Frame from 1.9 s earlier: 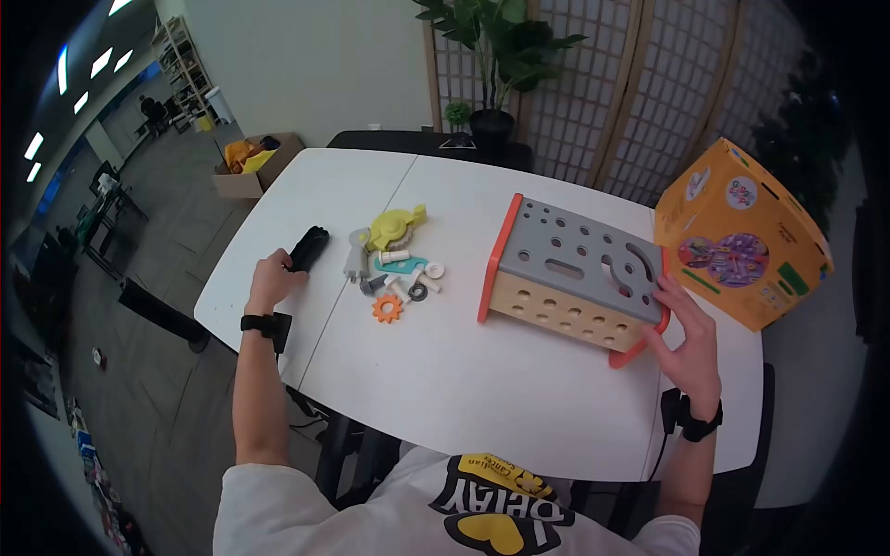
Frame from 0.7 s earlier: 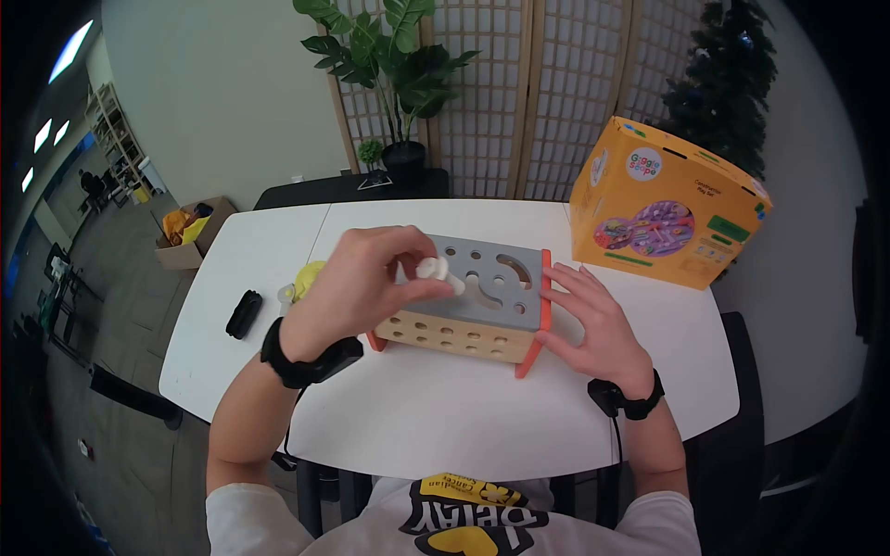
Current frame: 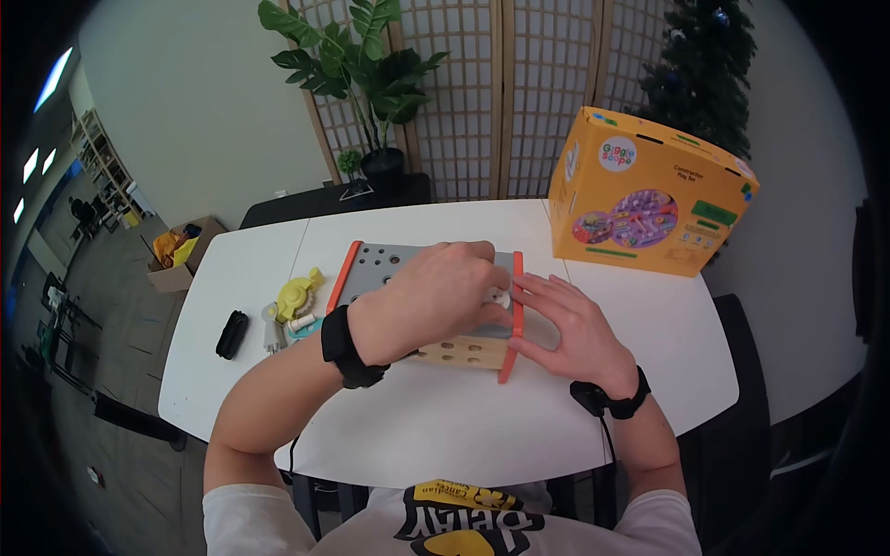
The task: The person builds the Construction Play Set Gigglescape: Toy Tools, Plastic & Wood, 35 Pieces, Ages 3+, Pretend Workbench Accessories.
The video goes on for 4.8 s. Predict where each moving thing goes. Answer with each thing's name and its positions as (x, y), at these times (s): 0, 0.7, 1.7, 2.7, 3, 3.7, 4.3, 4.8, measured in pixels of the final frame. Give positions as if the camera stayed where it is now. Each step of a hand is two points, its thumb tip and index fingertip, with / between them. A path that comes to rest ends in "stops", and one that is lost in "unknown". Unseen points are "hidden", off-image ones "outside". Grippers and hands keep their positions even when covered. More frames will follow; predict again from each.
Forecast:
left hand: (502, 313)/(498, 287) (499, 281)/(509, 276) (489, 305)/(492, 300) (490, 294)/(490, 285) (497, 315)/(501, 311) (494, 310)/(503, 307) (502, 316)/(503, 312) (486, 314)/(500, 315)

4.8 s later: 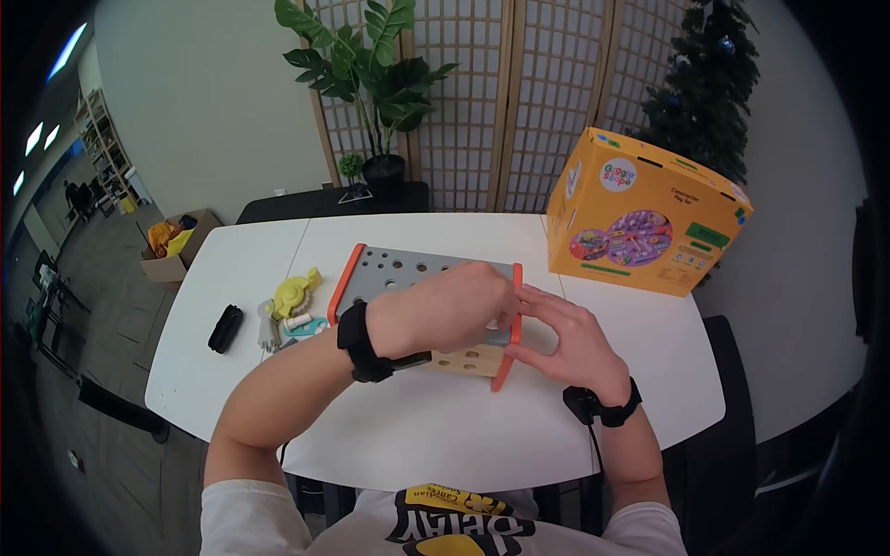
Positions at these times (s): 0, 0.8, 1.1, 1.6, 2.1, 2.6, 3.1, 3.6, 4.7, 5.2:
left hand: (487, 321)/(500, 323) (506, 313)/(503, 314) (486, 321)/(483, 318) (492, 312)/(483, 308) (478, 325)/(490, 324) (490, 328)/(504, 324) (482, 330)/(494, 326) (484, 329)/(486, 324) (445, 366)/(458, 346) (306, 344)/(311, 324)
right hand: (512, 349)/(521, 312) (512, 349)/(519, 309) (511, 349)/(520, 308) (511, 349)/(519, 309) (511, 349)/(518, 312) (512, 349)/(520, 307) (511, 348)/(520, 308) (511, 349)/(520, 308) (509, 374)/(520, 321) (528, 348)/(530, 302)

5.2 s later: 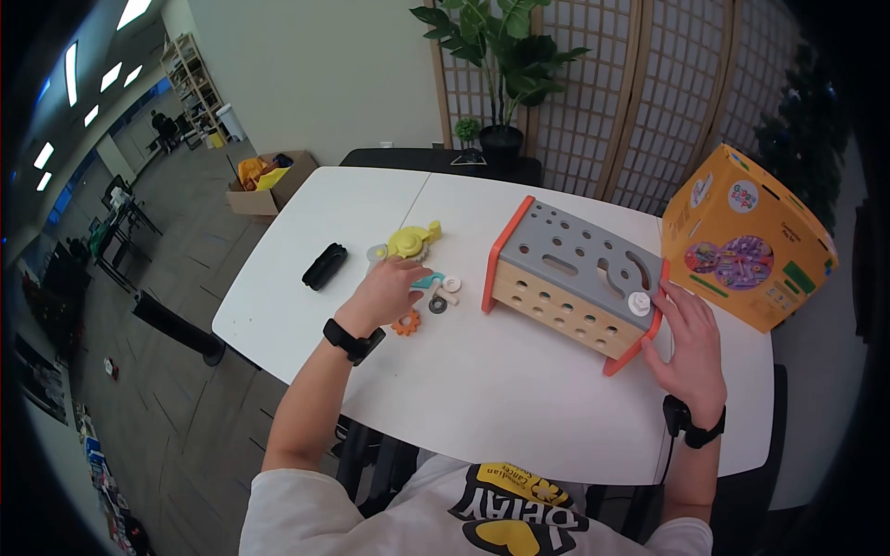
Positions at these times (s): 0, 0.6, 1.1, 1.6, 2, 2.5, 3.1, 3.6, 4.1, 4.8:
wooden toy workbench with orange ends: (574, 282) (575, 281) (574, 282) (572, 282) (572, 282) (574, 283) (599, 307) (611, 316) (603, 330) (592, 336)
gray toy bolt: (395, 295) (396, 295) (440, 286) (555, 329) (563, 333) (567, 323) (627, 345) stops
left hand: (419, 297)/(429, 277) (385, 299)/(391, 293) (440, 297)/(441, 281) (563, 350)/(554, 330) (582, 350)/(573, 322) (568, 337)/(566, 309) (518, 332)/(572, 341) (530, 344)/(561, 325) (523, 327)/(521, 294) (519, 382)/(513, 363)
right hand: (649, 344)/(661, 299) (651, 354)/(659, 300) (646, 353)/(656, 303) (630, 363)/(644, 314) (615, 369)/(643, 314) (624, 355)/(644, 313) (651, 368)/(657, 340) (692, 321)/(684, 307) (696, 312)/(682, 284) (663, 269)/(654, 261)

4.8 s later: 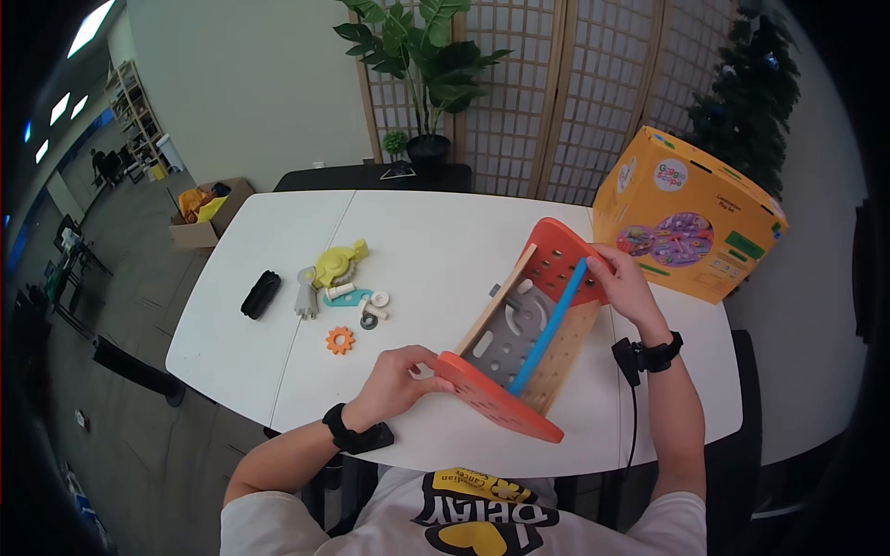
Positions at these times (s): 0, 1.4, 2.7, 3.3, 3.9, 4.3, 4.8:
gray toy bolt: (498, 292) (498, 292) (481, 320) stops
dark gray toy nut: (369, 321) (405, 327) hidden (498, 321) stops
left hand: (453, 388)/(445, 370) (409, 338)/(416, 320) (474, 316)/(459, 312) stops
right hand: (588, 259)/(579, 252) (524, 308)/(518, 280) (524, 318)/(535, 308) (496, 317)/(506, 317) (497, 324)/(500, 334) (496, 315)/(501, 320) (496, 315)/(508, 340)

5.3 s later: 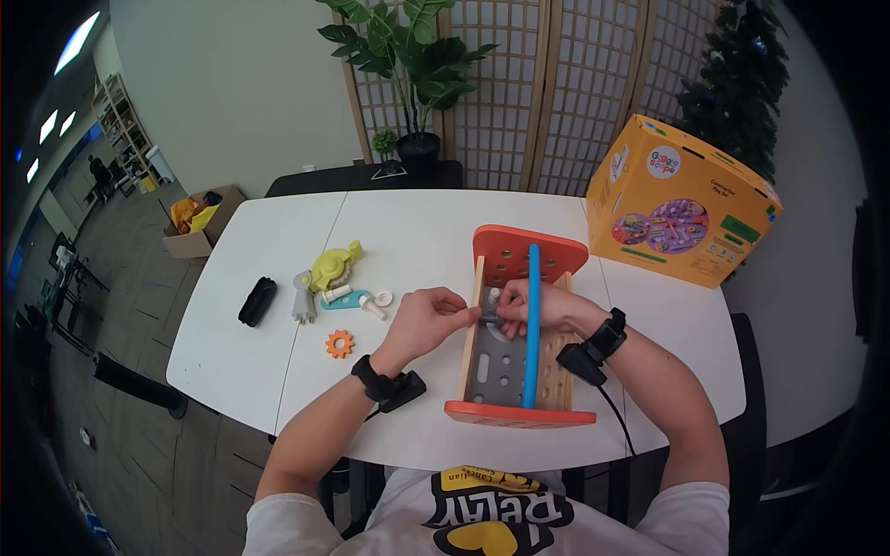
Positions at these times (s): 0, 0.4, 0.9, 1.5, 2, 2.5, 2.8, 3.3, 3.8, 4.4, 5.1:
right hand: (497, 308)/(504, 313) (499, 319)/(504, 316) (495, 321)/(505, 338) (490, 301)/(505, 320) (489, 307)/(499, 321) (490, 310)/(501, 319) (492, 322)/(500, 315) (493, 319)/(501, 317) (498, 308)/(498, 316) (494, 315)/(500, 325) (493, 321)/(498, 317)

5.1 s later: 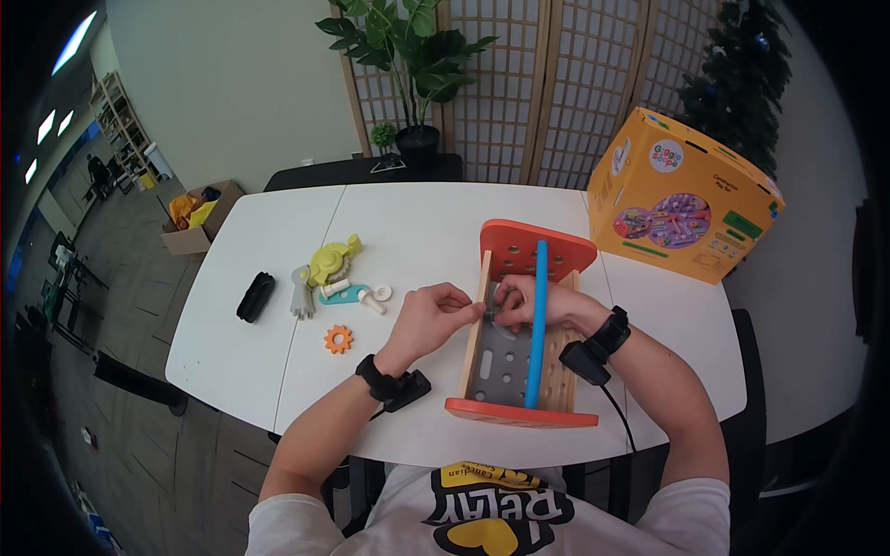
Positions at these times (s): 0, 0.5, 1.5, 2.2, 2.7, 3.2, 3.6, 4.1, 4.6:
wooden toy workbench with orange ends: (527, 329) (527, 329) (527, 329) (527, 329) (527, 329) (527, 329) (527, 329) (527, 331) (503, 308)
right hand: (494, 315)/(498, 312) (492, 306)/(496, 316) (488, 306)/(497, 321) (488, 313)/(491, 318) (488, 305)/(494, 317) (487, 310)/(494, 323) (487, 306)/(494, 327) (573, 265)/(571, 252) (596, 255)/(592, 247)

